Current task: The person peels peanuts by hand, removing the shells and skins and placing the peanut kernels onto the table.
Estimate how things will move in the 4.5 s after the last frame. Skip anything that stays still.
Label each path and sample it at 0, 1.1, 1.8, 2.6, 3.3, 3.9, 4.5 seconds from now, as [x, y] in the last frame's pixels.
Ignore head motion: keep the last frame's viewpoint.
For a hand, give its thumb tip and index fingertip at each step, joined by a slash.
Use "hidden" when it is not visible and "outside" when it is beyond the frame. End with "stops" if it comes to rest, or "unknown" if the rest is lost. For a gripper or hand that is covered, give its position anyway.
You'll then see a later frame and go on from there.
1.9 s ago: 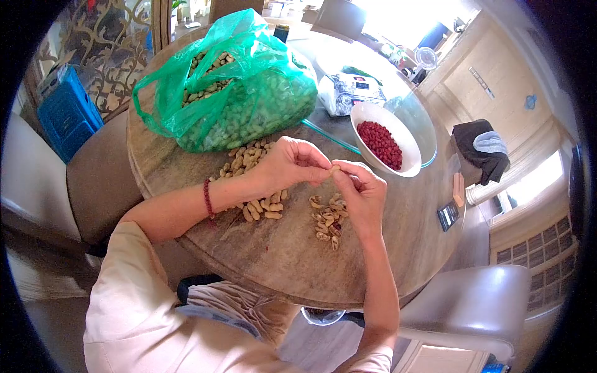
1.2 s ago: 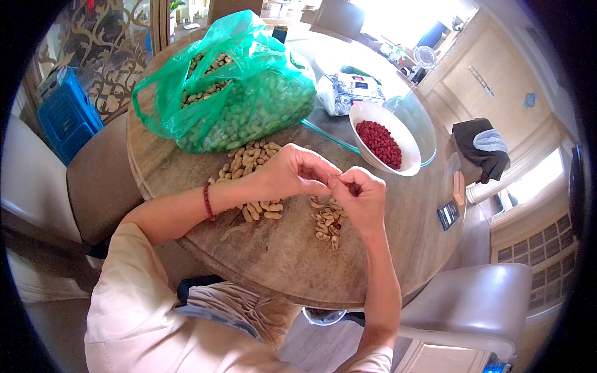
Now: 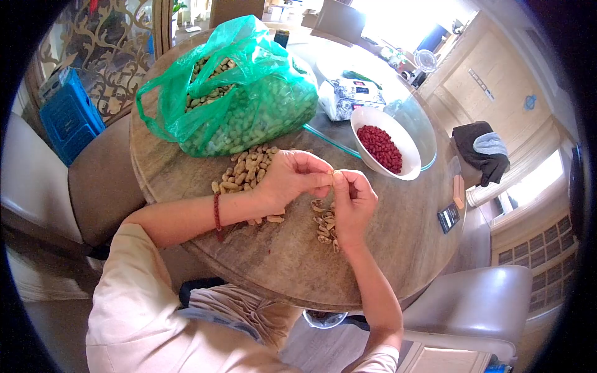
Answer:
right hand: [337, 175]/[337, 177] [351, 168]/[344, 166] [344, 169]/[334, 169] [334, 174]/[331, 174] [334, 179]/[335, 182] [341, 198]/[334, 190] [353, 173]/[345, 177]

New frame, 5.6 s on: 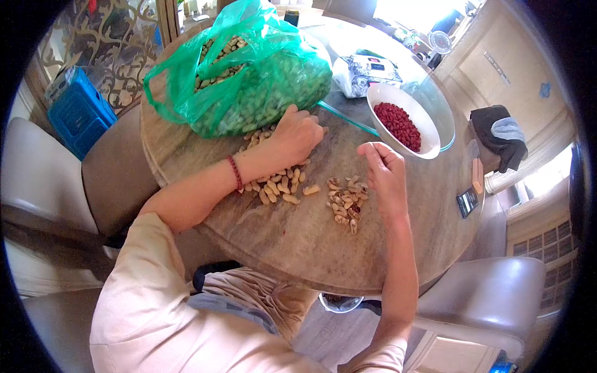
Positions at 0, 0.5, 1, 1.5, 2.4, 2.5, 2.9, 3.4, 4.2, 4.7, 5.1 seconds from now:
peanut pod: [312, 190] [312, 190] [335, 186] [347, 144] [343, 155] [343, 156] [348, 150] [346, 155] [347, 151] [346, 146] [342, 148]
left hand: [311, 139]/[312, 138] [348, 165]/[346, 157] [329, 182]/[335, 176] [346, 150]/[354, 139] [342, 160]/[341, 155] [342, 160]/[341, 155] [346, 159]/[351, 147] [343, 164]/[346, 154] [343, 154]/[346, 145] [339, 139]/[341, 133] [340, 143]/[341, 136]
right hand: [368, 145]/[360, 154] [368, 145]/[359, 157] [380, 139]/[371, 155] [359, 148]/[353, 151] [332, 169]/[344, 140] [332, 167]/[345, 138] [357, 151]/[355, 145] [348, 155]/[346, 151] [358, 152]/[346, 154] [360, 148]/[351, 148] [343, 163]/[346, 159]

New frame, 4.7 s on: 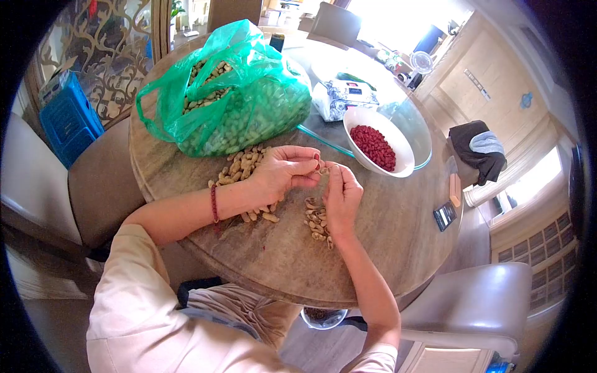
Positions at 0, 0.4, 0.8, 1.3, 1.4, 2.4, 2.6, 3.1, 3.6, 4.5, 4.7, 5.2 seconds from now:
peanut pod: [322, 168] [318, 170] [321, 170] [324, 170] [323, 169] [328, 169] [328, 172] [332, 197] hidden hidden hidden hidden
handful of red peanut kernels: hidden hidden [328, 200] [328, 192] [327, 193] [330, 190] [330, 190] [361, 182] hidden hidden hidden hidden
left hand: [315, 161]/[318, 156] [316, 165]/[317, 158] [326, 187]/[330, 177] [321, 171]/[323, 169] [320, 170]/[324, 168] [321, 172]/[325, 168] [322, 170]/[325, 166] [326, 192]/[332, 185] [288, 182]/[286, 176] [313, 166]/[317, 166] [317, 172]/[321, 173] [321, 183]/[326, 175]
right hand: [335, 169]/[327, 170] [319, 183]/[322, 179] [337, 166]/[317, 181] [338, 163]/[318, 172] [331, 166]/[316, 171] [330, 175]/[321, 172] [329, 174]/[321, 170] [364, 163]/[357, 166] [364, 160]/[360, 178] [327, 171]/[328, 165] [328, 174]/[329, 173] [326, 174]/[329, 180]

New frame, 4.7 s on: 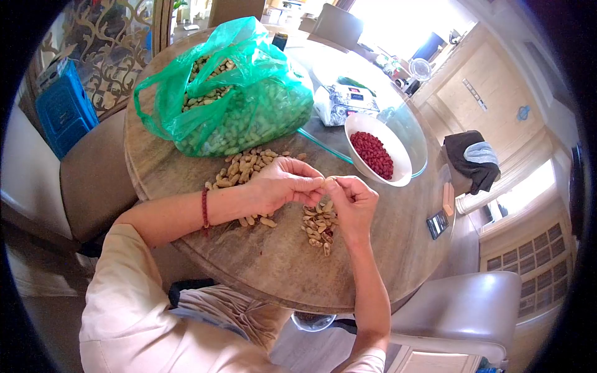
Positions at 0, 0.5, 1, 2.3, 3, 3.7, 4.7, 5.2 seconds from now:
left hand: [319, 180]/[322, 180] [322, 191]/[328, 182] [319, 180]/[322, 173] [296, 197]/[291, 192] [291, 200]/[290, 188] [321, 176]/[320, 177] [317, 192]/[318, 188] [318, 190]/[320, 186]
right hand: [329, 181]/[330, 181] [327, 181]/[330, 188] [330, 178]/[326, 182] [328, 201]/[334, 200] [332, 193]/[337, 195] [328, 184]/[330, 178] [312, 201]/[320, 179] [319, 193]/[326, 182]

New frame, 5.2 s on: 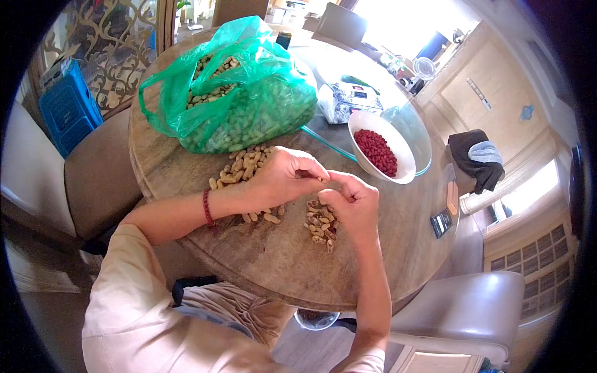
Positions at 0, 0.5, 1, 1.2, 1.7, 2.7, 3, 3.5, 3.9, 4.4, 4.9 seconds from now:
peanut pod: hidden hidden hidden hidden hidden hidden [313, 172] [330, 177] [331, 176] [328, 183] [326, 178]
left hand: [321, 186]/[323, 182] [322, 195]/[320, 185] [321, 169]/[328, 172] [324, 182]/[327, 183] [279, 199]/[288, 189] [294, 179]/[301, 176] [311, 169]/[315, 168] [322, 182]/[325, 176] [326, 184]/[330, 174] [323, 190]/[329, 182] [324, 187]/[327, 181]
right hand: [323, 189]/[329, 178] [328, 187]/[328, 187] [337, 180]/[335, 180] [338, 183]/[337, 183] [331, 204]/[333, 200] [330, 190]/[337, 193] [330, 190]/[334, 190] [335, 179]/[335, 177] [330, 183]/[332, 174] [326, 185]/[332, 188] [328, 179]/[326, 186]

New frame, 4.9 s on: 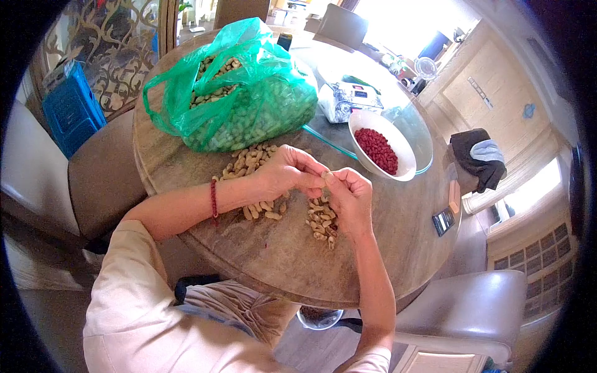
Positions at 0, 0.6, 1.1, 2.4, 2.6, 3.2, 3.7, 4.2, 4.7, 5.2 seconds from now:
left hand: [324, 183]/[327, 178] [321, 170]/[326, 169] [322, 164]/[326, 159] [321, 173]/[321, 172] [318, 167]/[320, 167] [316, 163]/[319, 166] [320, 171]/[321, 173] [318, 164]/[322, 166] [321, 174]/[326, 174] [320, 172]/[325, 171]
right hand: [328, 176]/[326, 182] [336, 172]/[334, 176] [334, 176]/[337, 172] [327, 182]/[328, 180] [329, 179]/[326, 179] [334, 183]/[333, 183] [324, 184]/[330, 184] [338, 177]/[336, 176] stops

